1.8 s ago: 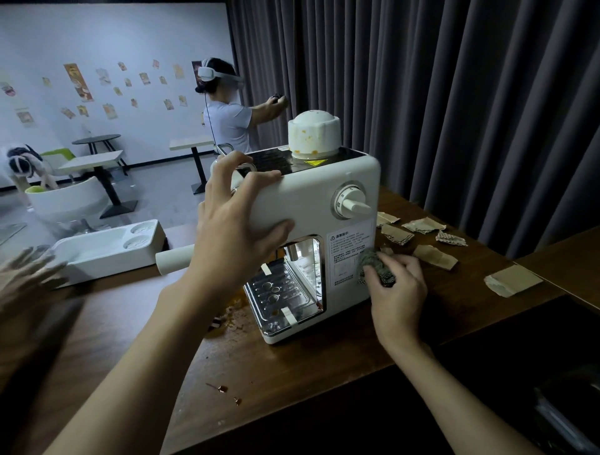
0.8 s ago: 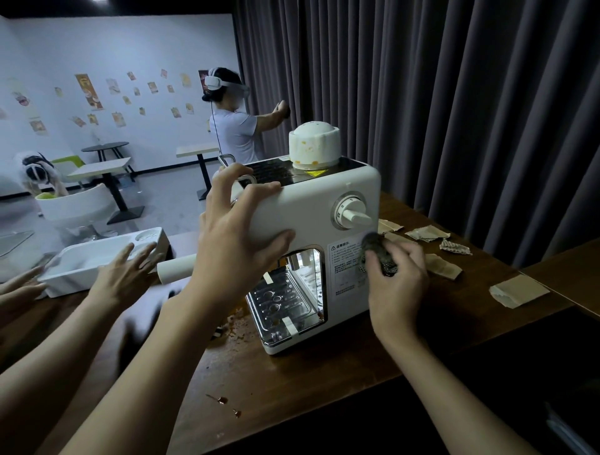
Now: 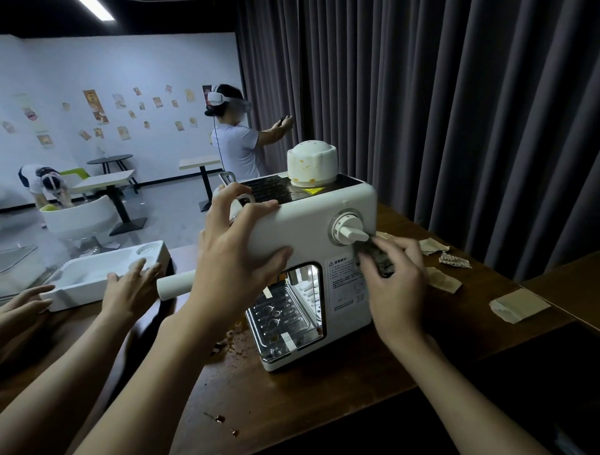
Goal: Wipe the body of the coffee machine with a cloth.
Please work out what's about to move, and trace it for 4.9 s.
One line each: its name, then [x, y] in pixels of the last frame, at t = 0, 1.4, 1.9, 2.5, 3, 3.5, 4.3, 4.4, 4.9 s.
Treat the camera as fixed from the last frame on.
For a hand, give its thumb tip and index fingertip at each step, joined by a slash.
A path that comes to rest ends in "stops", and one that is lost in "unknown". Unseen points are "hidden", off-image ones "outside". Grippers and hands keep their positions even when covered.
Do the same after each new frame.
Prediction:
green cloth: [375, 256] [319, 220] [301, 221] [268, 253] [281, 235] [307, 241] [333, 259] [332, 261] [384, 232]
left hand: [291, 253]/[276, 207] [271, 244]/[270, 213] [249, 262]/[261, 212] [222, 227]/[245, 220] [208, 223]/[243, 222] [247, 230]/[245, 223] [267, 240]/[241, 219] stops
right hand: [362, 254]/[372, 237] [331, 239]/[319, 222] [306, 236]/[303, 217] [277, 269]/[272, 245] [285, 247]/[282, 225] [300, 251]/[306, 228] [331, 272]/[337, 250] [331, 273]/[333, 251] [385, 237]/[387, 213]

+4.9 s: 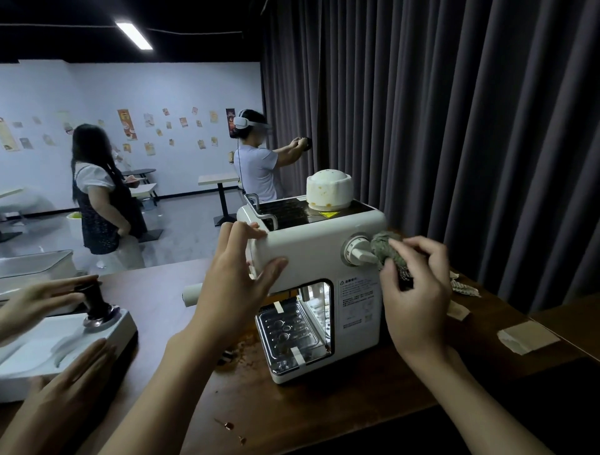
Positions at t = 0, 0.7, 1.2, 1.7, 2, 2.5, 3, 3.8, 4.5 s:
white coffee machine: [312, 280] [312, 281] [313, 282] [315, 288] [319, 284] [317, 284] [320, 288] [314, 302] [311, 302]
green cloth: [392, 255] [392, 253] [391, 263] [420, 252] [403, 221] [385, 210] [395, 220] [398, 255] [367, 248]
left hand: [285, 257]/[265, 237] [285, 211]/[256, 197] [269, 209]/[253, 199] [288, 224]/[268, 200] [372, 248]/[338, 220] [386, 251]/[335, 229] [362, 262]/[327, 231] [291, 262]/[270, 243] [272, 252]/[285, 241]
right hand: [394, 260]/[395, 239] [384, 251]/[387, 211] [382, 260]/[385, 221] [418, 250]/[415, 221] [395, 222]/[392, 208] [384, 210]/[369, 197] [388, 221]/[379, 207] [388, 250]/[384, 233] [368, 256]/[367, 233]

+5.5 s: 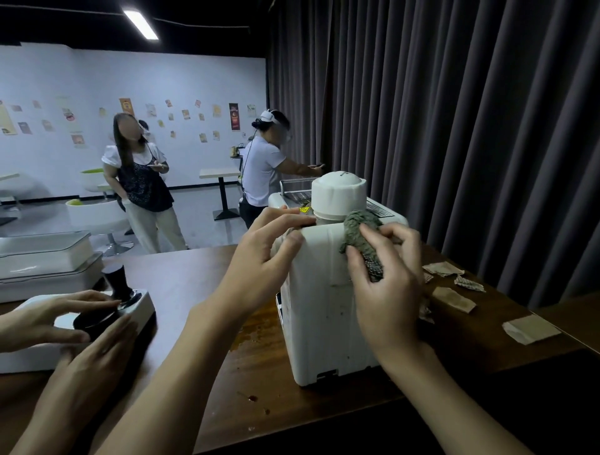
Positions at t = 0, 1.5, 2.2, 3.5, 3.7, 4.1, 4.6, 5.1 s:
green cloth: [363, 241] [342, 256] [369, 266] [323, 293] [373, 287] [384, 291] [384, 306] [317, 329]
left hand: [297, 228]/[317, 220] [292, 227]/[312, 222] [301, 228]/[312, 223] [306, 245]/[306, 213] [306, 253]/[305, 221] [311, 266]/[301, 223] [310, 269]/[305, 221] [313, 274]/[305, 220]
right hand: [355, 247]/[366, 224] [340, 263]/[343, 246] [366, 272]/[371, 257] [320, 308]/[319, 292] [367, 293]/[370, 282] [376, 295]/[387, 284] [378, 309]/[384, 300] [307, 341]/[311, 329]

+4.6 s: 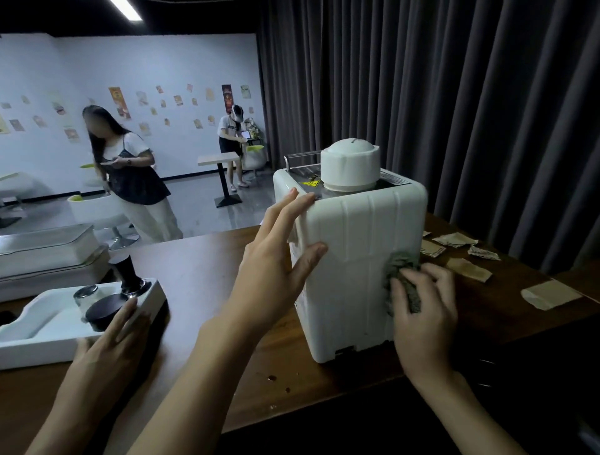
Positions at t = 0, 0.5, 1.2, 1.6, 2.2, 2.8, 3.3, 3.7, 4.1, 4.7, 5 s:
green cloth: [401, 280] [334, 306] [342, 315] [396, 313] [400, 322] [357, 341] [334, 354] [357, 355] [353, 354] [372, 353] [376, 343]
left hand: [325, 244]/[317, 194] [327, 250]/[316, 193] [324, 250]/[314, 193] [327, 254]/[316, 193] [326, 254]/[314, 193] [326, 255]/[312, 192] [325, 257]/[311, 190] [341, 329]/[340, 327] [329, 325]/[347, 323] [358, 344]/[351, 323] [360, 346]/[356, 350]
right hand: [395, 283]/[401, 273] [325, 319]/[327, 307] [331, 323]/[336, 315] [388, 313]/[396, 305] [393, 319]/[399, 312] [353, 336]/[359, 330] [329, 346]/[333, 343] [351, 358]/[352, 327] [359, 358]/[349, 332] [386, 349]/[382, 311] [394, 332]/[388, 314]

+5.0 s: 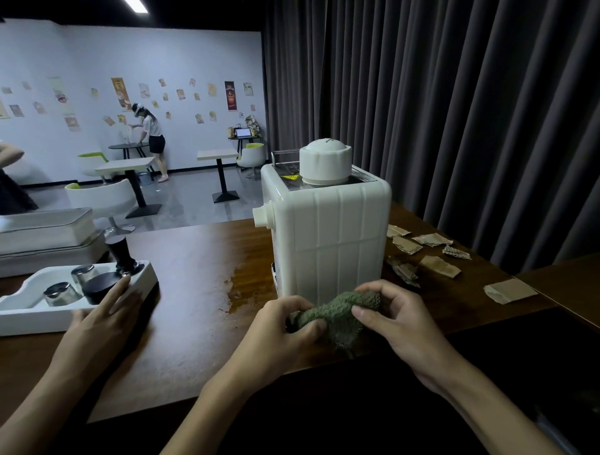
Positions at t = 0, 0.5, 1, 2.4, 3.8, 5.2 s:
green cloth: [337, 318] [338, 316] [355, 312] [346, 320] [364, 310] [373, 273]
left hand: [324, 320]/[321, 323] [323, 306]/[303, 299] [321, 290]/[344, 297] [292, 264]/[293, 194] stops
right hand: [354, 308]/[351, 293] [345, 307]/[360, 294] [335, 328]/[350, 292] [334, 326]/[349, 314] [355, 308]/[365, 298] [362, 270]/[381, 254]

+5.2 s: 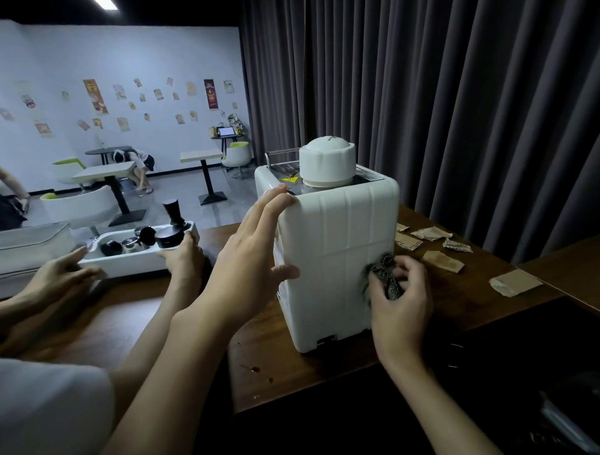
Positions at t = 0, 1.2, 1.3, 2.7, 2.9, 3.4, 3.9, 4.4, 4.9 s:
white coffee machine: [329, 250] [329, 250] [329, 250] [329, 250] [329, 250] [340, 250] [320, 250] [307, 248] [320, 242]
green cloth: [383, 278] [366, 246] [392, 232] [356, 210] [349, 210] [399, 207] [391, 190] [362, 158] [378, 153]
left hand: [299, 276]/[299, 198] [293, 248]/[296, 203] [297, 248]/[298, 202] [313, 253]/[296, 197] [316, 249]/[293, 195] [355, 222]/[293, 176] [348, 205]/[273, 154] [371, 209]/[307, 152] [328, 223]/[286, 154]
right hand: [372, 275]/[391, 257] [357, 243]/[367, 228] [379, 228]/[391, 215] [351, 213]/[355, 185] [349, 220]/[347, 188] [380, 201]/[382, 174] [374, 184]/[371, 159] [354, 149]/[344, 141] [372, 144]/[363, 139]

